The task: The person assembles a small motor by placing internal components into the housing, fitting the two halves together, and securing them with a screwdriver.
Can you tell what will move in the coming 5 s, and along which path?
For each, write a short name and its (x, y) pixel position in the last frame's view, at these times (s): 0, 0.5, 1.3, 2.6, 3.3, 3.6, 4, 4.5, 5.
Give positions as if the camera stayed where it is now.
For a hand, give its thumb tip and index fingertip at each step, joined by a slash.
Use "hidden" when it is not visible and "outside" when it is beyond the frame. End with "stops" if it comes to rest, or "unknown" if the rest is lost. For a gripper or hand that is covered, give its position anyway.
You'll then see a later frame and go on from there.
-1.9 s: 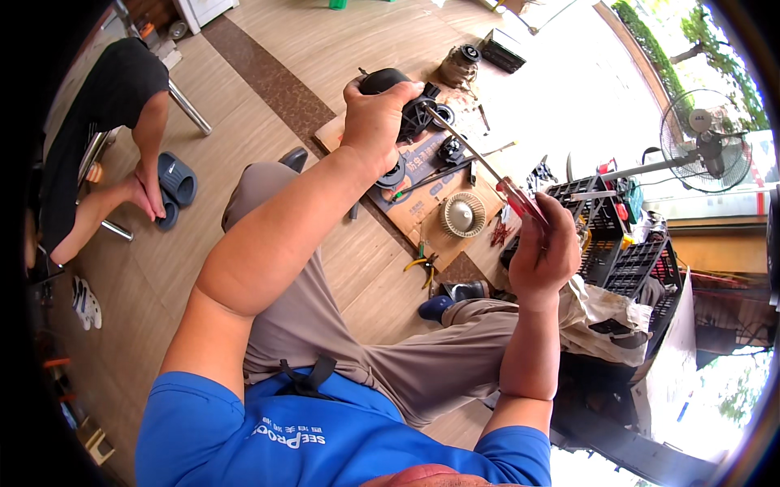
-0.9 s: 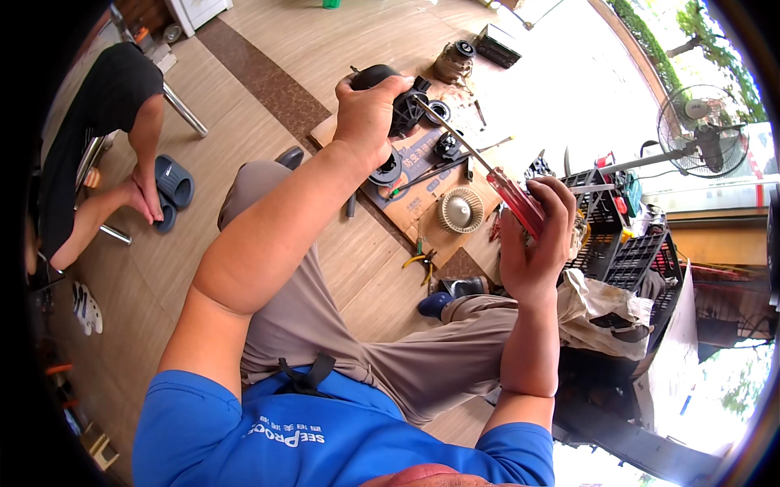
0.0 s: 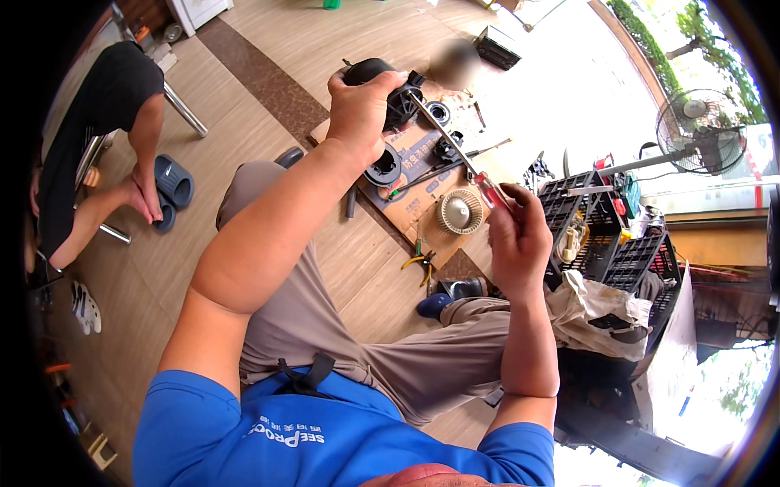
black cylindrical motor housing: (386, 93) (384, 92) (384, 93) (378, 78) stops
red-handled screwdriver: (475, 173) (469, 173) (463, 180) (458, 184) (463, 184) (470, 183) (467, 184) (463, 185) (459, 185)
left hand: (401, 72)/(367, 73) (397, 72)/(377, 73) (399, 78)/(370, 74) (370, 48)/(377, 56) stops
right hand: (495, 207)/(496, 193) (485, 208)/(481, 196) (468, 208)/(479, 192) (473, 215)/(481, 192) (479, 209)/(482, 191) (486, 212)/(492, 190) (482, 212)/(487, 191) (477, 215)/(485, 189) (475, 218)/(476, 188)

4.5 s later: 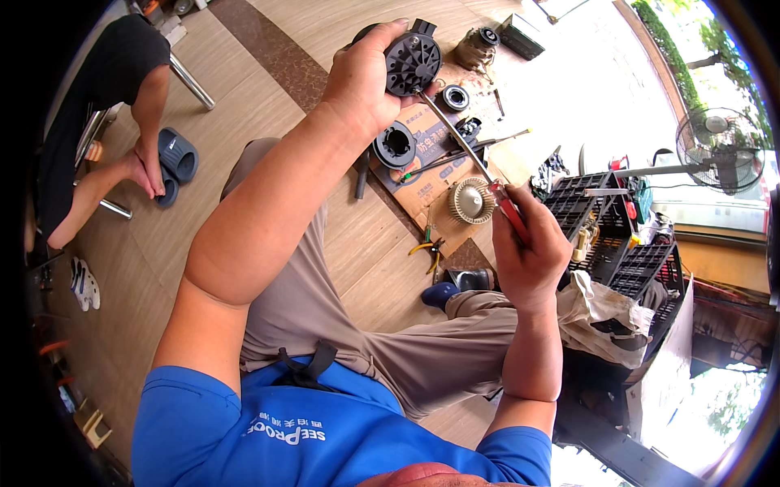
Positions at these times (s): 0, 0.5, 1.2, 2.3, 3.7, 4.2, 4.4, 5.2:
black cylindrical motor housing: (407, 58) (405, 61) (406, 65) (407, 57) (417, 84) (410, 95) hidden hidden
red-handled screwdriver: (489, 179) (485, 180) (479, 179) (490, 165) (501, 168) stops
left hand: (396, 24)/(410, 32) (395, 26)/(408, 32) (409, 35)/(405, 44) (415, 29)/(406, 23) (416, 30)/(416, 32) (415, 28)/(420, 33) (415, 28)/(422, 34) (412, 19)/(424, 30)
right hand: (500, 213)/(512, 186) (498, 215)/(503, 185) (497, 216)/(491, 190) (522, 202)/(537, 189) (535, 204)/(542, 178) (536, 196)/(555, 167) (532, 206)/(554, 176) (521, 205)/(543, 178)

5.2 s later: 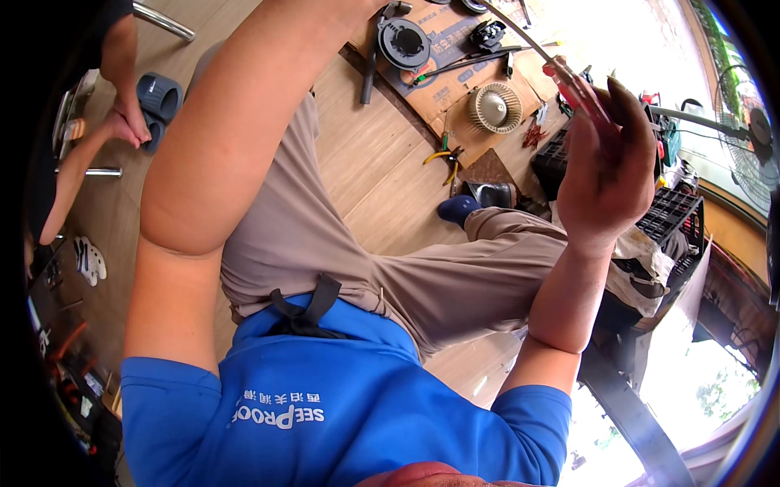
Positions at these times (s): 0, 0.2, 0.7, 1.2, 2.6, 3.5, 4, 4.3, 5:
right hand: (581, 115)/(611, 86) (595, 110)/(621, 77) (585, 112)/(613, 89) (582, 114)/(612, 89) (578, 113)/(599, 91) (580, 114)/(603, 89) (572, 114)/(599, 88) (568, 111)/(592, 88) (568, 118)/(592, 91)

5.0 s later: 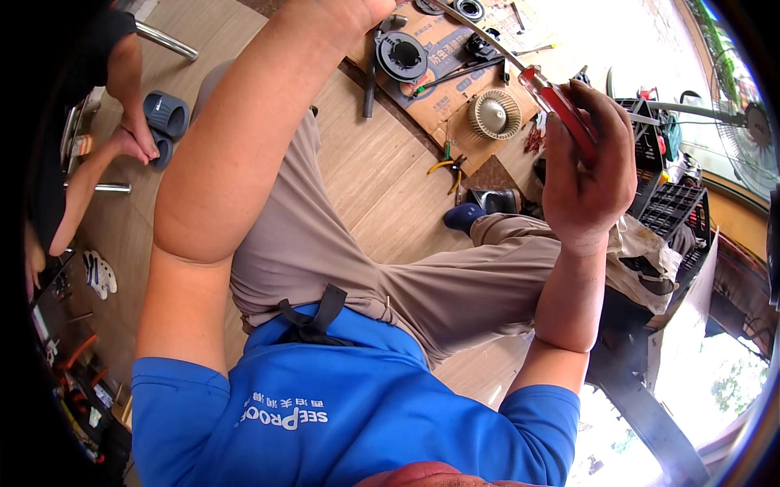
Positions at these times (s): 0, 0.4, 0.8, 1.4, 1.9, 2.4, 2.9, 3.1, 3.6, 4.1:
black cylindrical motor housing: hidden hidden hidden hidden outside outside outside outside outside (449, 27)
red-handled screwdriver: (523, 69) (527, 70) (532, 72) (536, 74) (536, 77) (531, 77) (521, 69) (518, 79) (508, 85) (513, 97)
right hand: (557, 116)/(576, 88) (557, 115)/(577, 88) (563, 116)/(587, 90) (571, 116)/(598, 87) (576, 118)/(598, 91) (575, 120)/(591, 91) (550, 118)/(564, 85) (535, 118)/(546, 83) (519, 110)/(530, 94) (513, 101)/(520, 106)

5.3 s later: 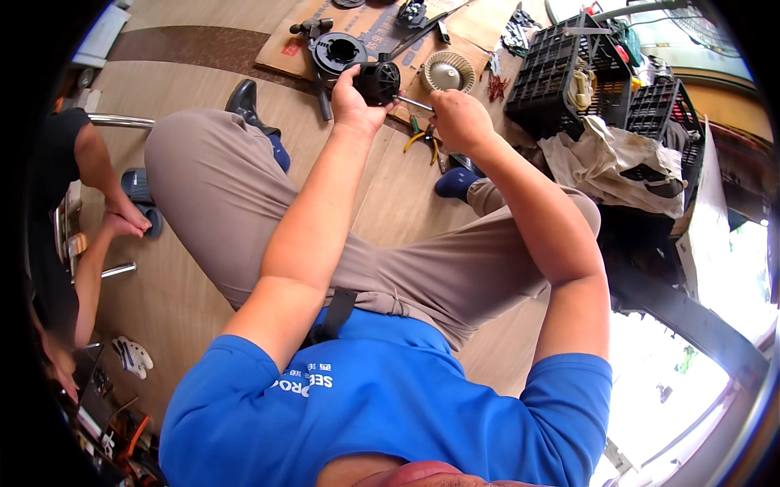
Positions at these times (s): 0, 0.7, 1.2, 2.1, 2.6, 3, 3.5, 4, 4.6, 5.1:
black cylindrical motor housing: (377, 83) (395, 80) (396, 85) (400, 83) (408, 82) (408, 81) (405, 82) stops
red-handled screwdriver: (429, 108) (437, 89) (429, 95) (437, 97) (454, 114) (454, 114) (451, 112) (443, 100) (443, 99) (429, 103)
left hand: (355, 66)/(374, 61) (368, 68)/(388, 57) (372, 70)/(384, 60) (375, 70)/(386, 64) (381, 69)/(394, 65) (384, 66)/(393, 64) (378, 68)/(392, 63) (377, 71)/(397, 62) stops
right hand: (440, 111)/(438, 111) (423, 95)/(432, 96) (417, 99)/(432, 100) (419, 98)/(431, 99) (425, 101)/(430, 102) (425, 99)/(433, 108) (422, 99)/(430, 103) (423, 103)/(433, 102) stops

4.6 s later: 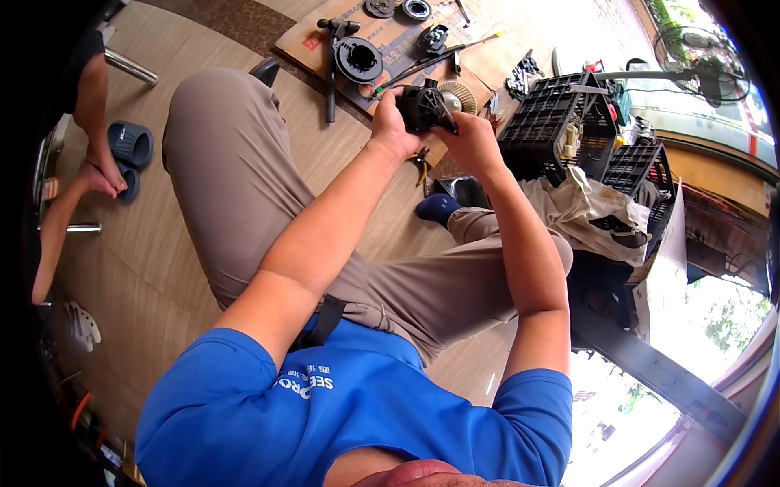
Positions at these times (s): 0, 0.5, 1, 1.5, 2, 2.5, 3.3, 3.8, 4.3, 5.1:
black cylindrical motor housing: (420, 107) (416, 108) (411, 104) (415, 109) (413, 110) (386, 90) (364, 104) (408, 96) stops
red-handled screwdriver: (455, 129) (440, 130) (454, 140) (445, 130) (440, 133) (456, 148) (402, 157) (449, 120) (450, 129) (450, 130)
left hand: (396, 90)/(422, 86) (398, 86)/(416, 87) (391, 84)/(400, 78) (394, 87)/(410, 87) (392, 88)/(410, 89) (356, 75)/(378, 70) (348, 82)/(369, 82) (400, 76)/(403, 73) (407, 80)/(393, 70) (404, 82)/(396, 72)
right hand: (436, 130)/(445, 128) (431, 132)/(440, 131) (427, 126)/(439, 130) (427, 129)/(435, 129) (426, 133)/(434, 129) (428, 125)/(433, 126) (404, 117)/(409, 123) (447, 125)/(444, 125) (446, 127)/(444, 122) (444, 129)/(447, 132)

